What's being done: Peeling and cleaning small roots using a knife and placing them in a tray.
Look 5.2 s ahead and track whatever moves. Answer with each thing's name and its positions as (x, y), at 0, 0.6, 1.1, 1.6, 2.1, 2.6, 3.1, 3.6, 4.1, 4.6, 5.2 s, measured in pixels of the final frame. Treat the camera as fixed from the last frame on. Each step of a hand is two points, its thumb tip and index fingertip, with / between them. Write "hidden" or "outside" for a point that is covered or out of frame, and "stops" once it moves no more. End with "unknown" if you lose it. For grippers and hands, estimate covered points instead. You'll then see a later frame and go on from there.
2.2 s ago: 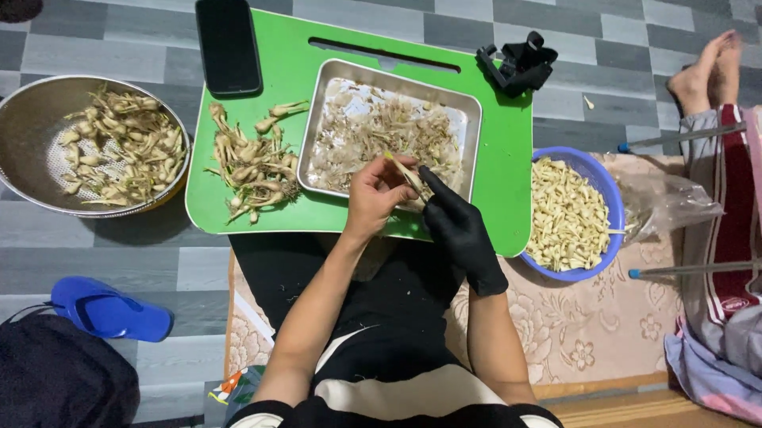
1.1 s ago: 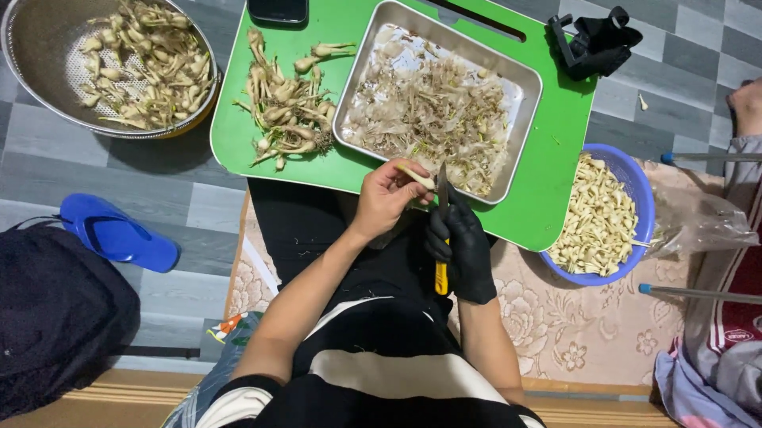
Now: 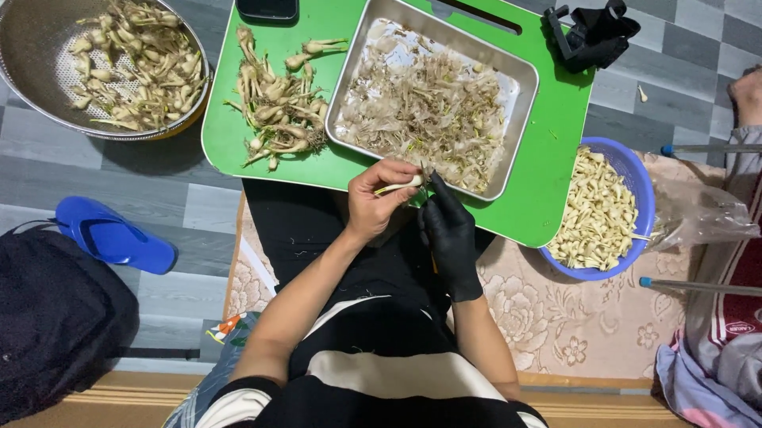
yellow-handled knife: (429, 214) (431, 213) (488, 234) (464, 222) (429, 217) (429, 214) (434, 207) (432, 199) (457, 207) (463, 210) (424, 218)
small pale root bulb: (401, 185) (407, 190) (415, 205) (397, 174) (395, 180) (390, 183) (391, 182) (383, 188) (397, 183) (390, 180) (390, 184)
left hand: (419, 188)/(411, 180) (424, 195)/(415, 188) (433, 207)/(430, 200) (414, 180)/(406, 165) (412, 186)/(405, 173) (415, 186)/(403, 178) (413, 189)/(402, 185) (404, 188)/(395, 182) (405, 191)/(398, 175) (408, 183)/(390, 178) (410, 191)/(392, 188)
right hand: (431, 205)/(437, 177) (433, 183)/(438, 177) (494, 207)/(507, 171) (467, 197)/(471, 162) (418, 216)/(427, 173) (420, 207)/(422, 173) (423, 202)/(425, 191) (426, 201)/(428, 194) (442, 193)/(449, 179) (467, 183)/(475, 151) (419, 214)/(420, 184)

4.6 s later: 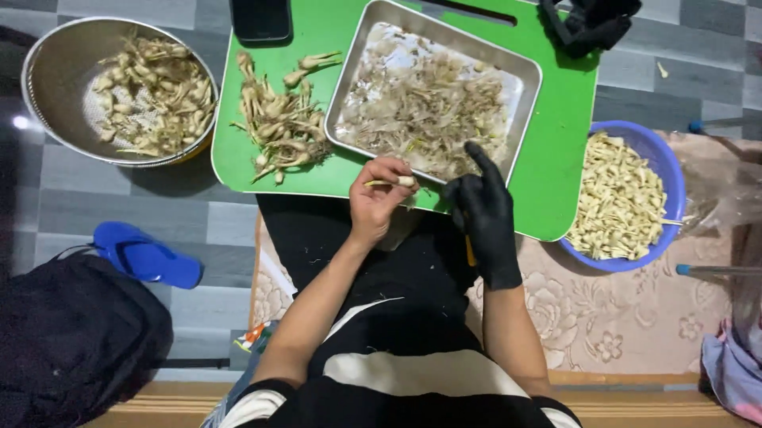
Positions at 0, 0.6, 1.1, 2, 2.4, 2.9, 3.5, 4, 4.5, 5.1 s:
yellow-handled knife: (467, 208) (429, 217) (442, 207) (457, 227) (454, 229) (445, 226) (445, 219) (487, 189) (481, 212) (490, 228)
small pale root bulb: (393, 182) (393, 186) (405, 194) (420, 202) (417, 205) (419, 208) (420, 208) (424, 200) (439, 203) (449, 213)
left hand: (410, 184)/(393, 180) (412, 191)/(395, 190) (423, 202)/(406, 192) (428, 200)/(429, 203) (430, 201)/(427, 207) (431, 202)/(430, 209) (435, 200)/(430, 210) (441, 204)/(431, 189) (442, 213)/(434, 199) (424, 196)/(422, 202)
right hand: (468, 181)/(475, 148) (423, 214)/(423, 184) (438, 193)/(440, 189) (444, 229)/(442, 199) (438, 232)/(438, 204) (433, 219)/(437, 204) (436, 212)/(447, 210) (472, 180)/(485, 140) (452, 205)/(469, 178) (463, 217)/(482, 200)

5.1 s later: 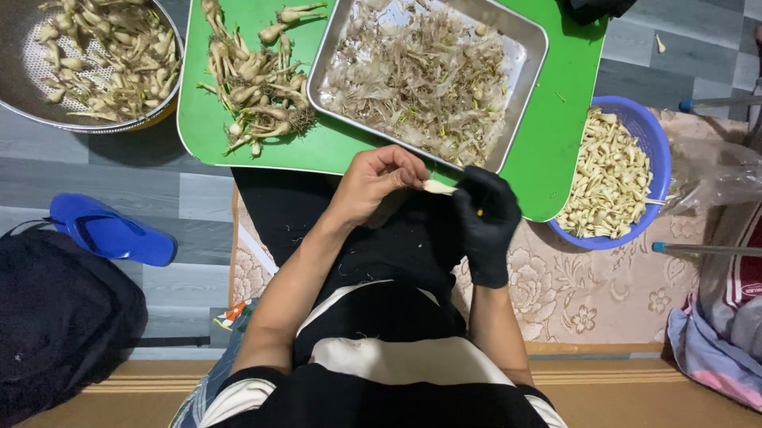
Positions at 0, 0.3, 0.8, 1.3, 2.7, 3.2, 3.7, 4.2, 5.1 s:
yellow-handled knife: (481, 204) (610, 227) (593, 216) (514, 191) (455, 201) (436, 199) (428, 192) (425, 192) (420, 189)
small pale root bulb: (438, 188) (610, 182) hidden hidden hidden hidden hidden hidden hidden
slender root bulb with green tip: (298, 13) (298, 13) (298, 12) (384, 74) (433, 167) (407, 161) (397, 156) stops
left hand: (414, 170)/(411, 177) (405, 115)/(417, 89) (296, 29)/(284, 15) (371, 76)/(383, 65) (436, 173)/(434, 162) (410, 163)/(396, 153) (406, 155)/(388, 151) (401, 154)/(380, 150) (400, 158)/(378, 156)
right hand: (453, 192)/(474, 175) (622, 202)/(650, 180) (592, 195)/(586, 176) (500, 174)/(541, 131) (469, 165)/(448, 151) (434, 198)/(443, 151) (423, 182)/(429, 143) (415, 180)/(421, 141) (423, 163)/(421, 145)

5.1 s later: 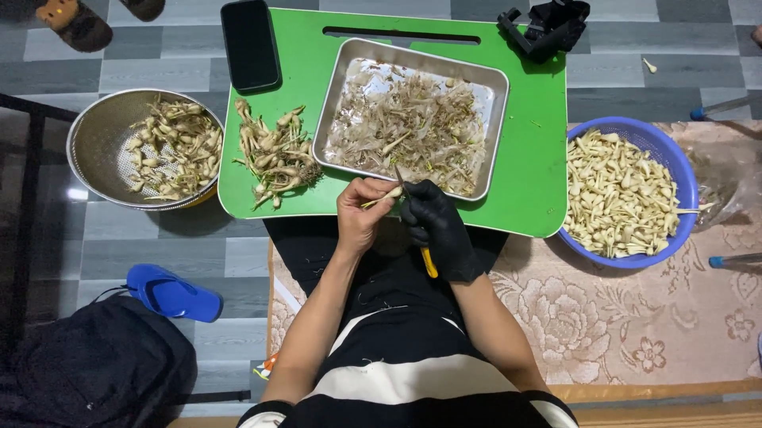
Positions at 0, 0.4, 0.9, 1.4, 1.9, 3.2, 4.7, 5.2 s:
yellow-handled knife: (416, 222) (446, 197) (424, 222) (419, 221) (415, 217) (416, 214) (418, 215) (433, 217)
slender root bulb with green tip: (383, 197) (389, 178) (381, 181) (377, 187) (377, 182) (382, 184) stops
left hand: (395, 200)/(378, 200) (402, 178)/(390, 183) (390, 174)/(392, 182) (386, 178)/(387, 190) (394, 179)/(390, 181) (394, 179)/(393, 184) (395, 185)/(388, 179) (393, 185)/(386, 179)
right hand: (414, 201)/(410, 187) (434, 181)/(429, 157) (414, 197)/(411, 166) (410, 201)/(406, 170) (406, 202)/(403, 172) (407, 196)/(403, 181) (406, 207)/(400, 168) (423, 198)/(424, 163)

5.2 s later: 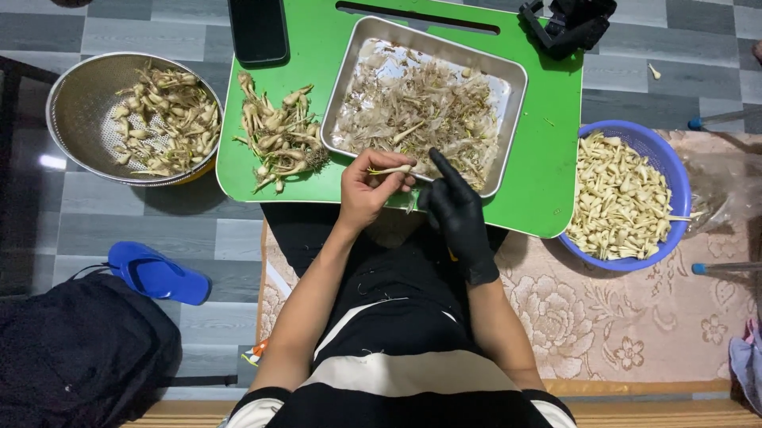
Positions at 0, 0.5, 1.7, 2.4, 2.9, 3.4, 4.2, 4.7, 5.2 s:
yellow-handled knife: (442, 208) (439, 214) (425, 208) (429, 209) (430, 218) (431, 217) (454, 222) (468, 219) (440, 221)
slender root bulb with green tip: (393, 170) (393, 172) (399, 167) (409, 170) (412, 172) (412, 168) (426, 162) (423, 167) (425, 172)
left hand: (403, 172)/(396, 166) (404, 173)/(394, 167) (400, 170)/(400, 156) (412, 180)/(408, 167) (409, 175)/(408, 164) (414, 185)/(405, 164) (420, 169)/(420, 160) (419, 172)/(419, 155) (420, 179)/(419, 161)
right hand: (433, 188)/(437, 152) (435, 190)/(434, 157) (419, 201)/(413, 167) (422, 194)/(414, 164) (428, 193)/(425, 159) (425, 195)/(426, 164) (462, 187)/(445, 156) (467, 186)/(470, 141) (445, 199)/(445, 158)

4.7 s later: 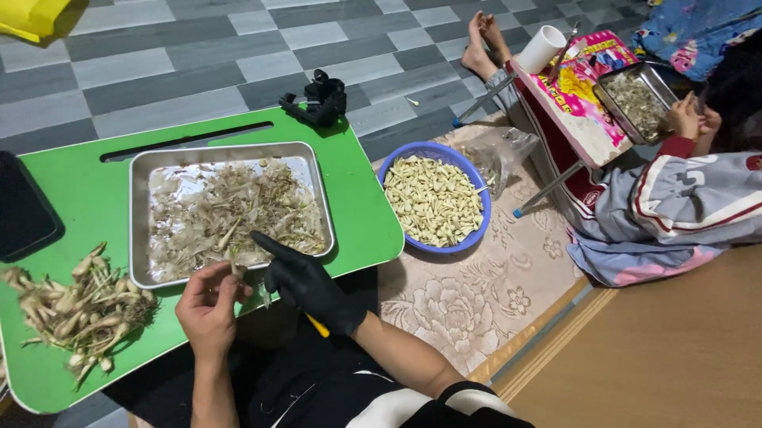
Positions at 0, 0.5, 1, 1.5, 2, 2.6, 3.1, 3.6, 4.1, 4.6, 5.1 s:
yellow-handled knife: (292, 294) (273, 308) (274, 309) (279, 307) (277, 317) (290, 288) (284, 298) (279, 264) (272, 276) (270, 286) (274, 281)
slender root bulb with green tip: (237, 272) (243, 275) (240, 276) (238, 272) (243, 276) (232, 279) (237, 274) (244, 273) (238, 281) (235, 293) (242, 279)
left hand: (236, 278)/(228, 265) (243, 282)/(232, 270) (248, 283)/(232, 270) (248, 284)/(232, 271) (244, 281)/(235, 273) (228, 281)/(222, 273) (235, 281)/(231, 273) (241, 283)/(238, 272) (230, 280)/(240, 280) (215, 278)/(238, 283) (238, 283)/(240, 281)
right hand: (274, 270)/(256, 235) (265, 289)/(249, 256) (263, 291)/(247, 260) (264, 288)/(248, 263) (260, 288)/(242, 267) (283, 263)/(268, 242) (270, 277)/(256, 251) (247, 265)/(252, 261) (238, 277)/(240, 281) (238, 286)/(237, 290) (243, 269)/(242, 270)

